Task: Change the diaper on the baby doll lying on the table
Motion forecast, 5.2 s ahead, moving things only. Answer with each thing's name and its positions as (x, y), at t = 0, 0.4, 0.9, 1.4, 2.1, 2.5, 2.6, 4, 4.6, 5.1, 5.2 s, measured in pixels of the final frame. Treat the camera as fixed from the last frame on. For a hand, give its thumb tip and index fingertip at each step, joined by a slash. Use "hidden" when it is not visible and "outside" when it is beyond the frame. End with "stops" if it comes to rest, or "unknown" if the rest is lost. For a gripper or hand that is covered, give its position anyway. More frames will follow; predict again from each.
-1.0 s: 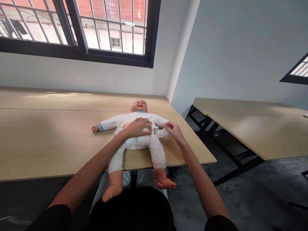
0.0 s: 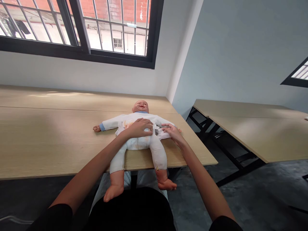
left hand: (151, 133)/(151, 134) (151, 134)/(155, 132) (152, 134)/(157, 129) (152, 133)/(152, 130) (152, 133)/(151, 130) (152, 133)/(151, 130) (152, 133)/(151, 130) (152, 133)/(151, 129) (157, 129)/(154, 127) (159, 126)/(156, 126) (159, 125)/(156, 126)
right hand: (163, 130)/(162, 126) (166, 126)/(167, 122) (167, 125)/(168, 123) (156, 134)/(157, 129) (159, 132)/(159, 129) (155, 134)/(157, 130) (155, 134)/(156, 129) (164, 128)/(165, 125) (166, 123)/(171, 120) (162, 121)/(166, 120) (159, 123)/(162, 121)

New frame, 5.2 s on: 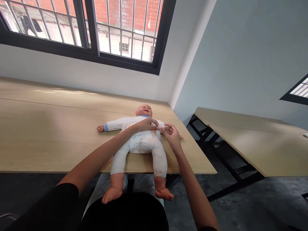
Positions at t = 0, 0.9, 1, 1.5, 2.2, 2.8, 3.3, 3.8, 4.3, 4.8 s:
left hand: (161, 130)/(157, 131) (146, 137)/(147, 137) (144, 136)/(147, 133) (135, 129)/(138, 130) (121, 136)/(122, 135) (117, 131)/(114, 130) (130, 132)/(125, 128) (140, 131)/(133, 128) (140, 143)/(144, 136) (138, 147)/(140, 131)
right hand: (161, 128)/(164, 127) (150, 136)/(146, 136) (152, 138)/(147, 134) (153, 137)/(147, 133) (149, 138)/(145, 134) (144, 137)/(142, 131) (122, 139)/(125, 131) (134, 132)/(138, 117) (145, 140)/(142, 133) (142, 141)/(143, 130)

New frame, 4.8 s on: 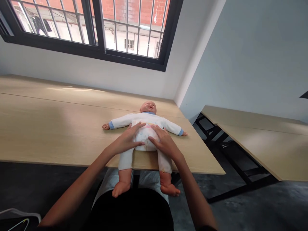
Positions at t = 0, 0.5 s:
left hand: (145, 144)/(147, 128) (138, 143)/(136, 144)
right hand: (149, 138)/(150, 127) (159, 146)/(158, 146)

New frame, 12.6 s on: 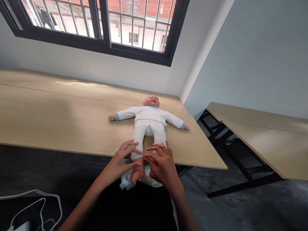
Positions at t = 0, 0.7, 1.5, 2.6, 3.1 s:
left hand: (141, 163)/(142, 156) (142, 163)/(143, 156) (141, 163)/(143, 156) (146, 166)/(145, 167) (146, 166)/(145, 167)

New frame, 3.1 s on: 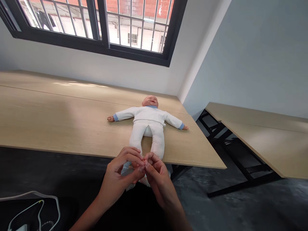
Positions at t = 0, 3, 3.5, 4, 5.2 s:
baby doll in white outfit: (149, 122) (149, 122) (149, 121) (151, 113) (150, 118)
white disposable diaper: (142, 181) hidden (213, 181) hidden (144, 166)
left hand: (144, 166)/(143, 167) (132, 159)/(149, 169) (148, 151)/(154, 155) (156, 100)/(159, 107) (152, 112)/(157, 118)

